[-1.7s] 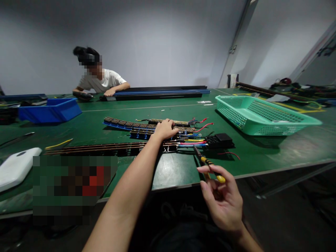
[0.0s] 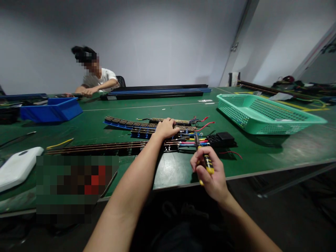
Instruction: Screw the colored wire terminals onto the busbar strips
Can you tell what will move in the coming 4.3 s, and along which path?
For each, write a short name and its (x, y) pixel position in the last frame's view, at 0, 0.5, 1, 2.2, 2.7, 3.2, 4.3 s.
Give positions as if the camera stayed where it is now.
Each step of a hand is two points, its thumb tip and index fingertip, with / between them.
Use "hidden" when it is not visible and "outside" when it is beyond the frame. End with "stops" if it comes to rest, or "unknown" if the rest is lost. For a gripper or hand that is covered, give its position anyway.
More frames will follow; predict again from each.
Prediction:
yellow and black needle-nose pliers: (204, 157) (193, 143) (212, 142) (211, 109) (193, 125) (208, 120) (200, 153)
right hand: (195, 164)/(197, 159) (186, 153)/(186, 156) (213, 143)/(211, 136) (210, 100)/(209, 99) (185, 125)/(189, 124) (211, 104)/(210, 110) (193, 163)/(190, 157)

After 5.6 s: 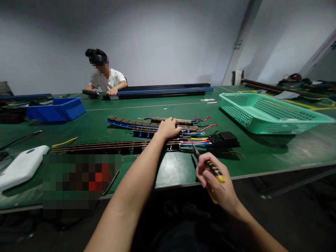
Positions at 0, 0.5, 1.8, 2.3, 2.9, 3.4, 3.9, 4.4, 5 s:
yellow and black needle-nose pliers: (208, 167) (200, 150) (212, 129) (201, 134) (215, 110) (194, 125) (212, 119) (199, 164) (204, 153)
right hand: (201, 170)/(200, 166) (199, 139)/(196, 140) (215, 123)/(212, 121) (193, 137)/(195, 140) (216, 98)/(215, 99) (186, 126)/(191, 123) (213, 106)/(214, 111) (193, 175)/(191, 166) (197, 161)/(195, 152)

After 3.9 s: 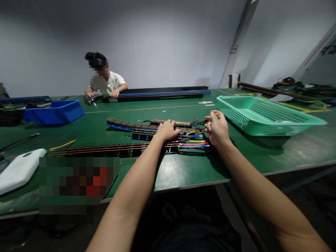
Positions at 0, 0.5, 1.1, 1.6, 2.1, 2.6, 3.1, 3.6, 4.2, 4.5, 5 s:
yellow and black needle-nose pliers: (209, 122) (198, 166) (202, 154) (195, 156) (202, 158) (203, 149) (190, 146) (214, 134) (212, 132) (209, 117) (207, 118)
right hand: (211, 108)/(211, 113) (192, 177)/(190, 168) (195, 163)/(193, 154) (184, 166)/(186, 162) (195, 161)/(196, 163) (199, 150)/(198, 147) (181, 154)/(181, 154) (219, 127)/(215, 125) (210, 125)/(209, 126) (208, 104)/(207, 109) (205, 106)/(206, 110)

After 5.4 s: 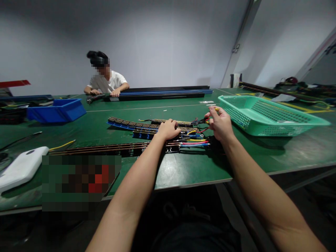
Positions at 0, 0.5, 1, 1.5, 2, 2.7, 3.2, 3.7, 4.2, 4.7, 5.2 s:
yellow and black needle-nose pliers: (210, 118) (194, 128) (208, 123) (201, 159) (211, 165) (192, 153) (202, 159) (201, 153) (193, 147) (221, 137) (199, 138)
right hand: (209, 106)/(210, 109) (186, 133)/(193, 129) (212, 109)/(210, 114) (198, 169)/(195, 160) (215, 180)/(214, 168) (177, 170)/(180, 162) (192, 159)/(195, 161) (209, 151)/(198, 147) (185, 157)/(184, 154) (230, 124)/(219, 124) (189, 142)/(192, 143)

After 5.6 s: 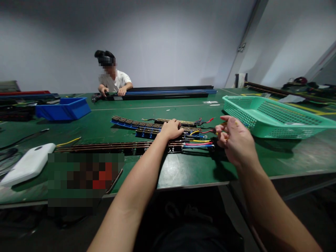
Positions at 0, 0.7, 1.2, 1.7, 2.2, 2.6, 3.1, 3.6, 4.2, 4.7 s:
yellow and black needle-nose pliers: (218, 130) (210, 115) (206, 120) (228, 149) (226, 161) (202, 156) (212, 158) (207, 161) (207, 168) (200, 151)
right hand: (229, 115)/(221, 118) (202, 111)/(206, 110) (200, 114)/(202, 117) (230, 152)/(236, 145) (225, 177)/(234, 162) (197, 167)/(192, 157) (215, 157)/(212, 162) (199, 169)/(200, 163) (204, 190)/(208, 179) (192, 158)/(190, 158)

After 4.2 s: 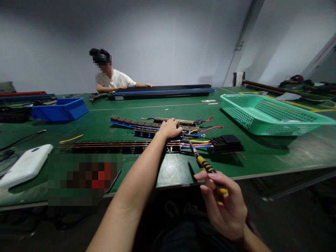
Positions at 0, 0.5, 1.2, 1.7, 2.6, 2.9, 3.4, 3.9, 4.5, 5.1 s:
yellow and black needle-nose pliers: (205, 167) (199, 149) (223, 133) (221, 127) (219, 116) (215, 110) (207, 113) (195, 126) (215, 150) (199, 158)
right hand: (202, 188)/(206, 177) (190, 157)/(189, 157) (229, 128)/(229, 123) unknown

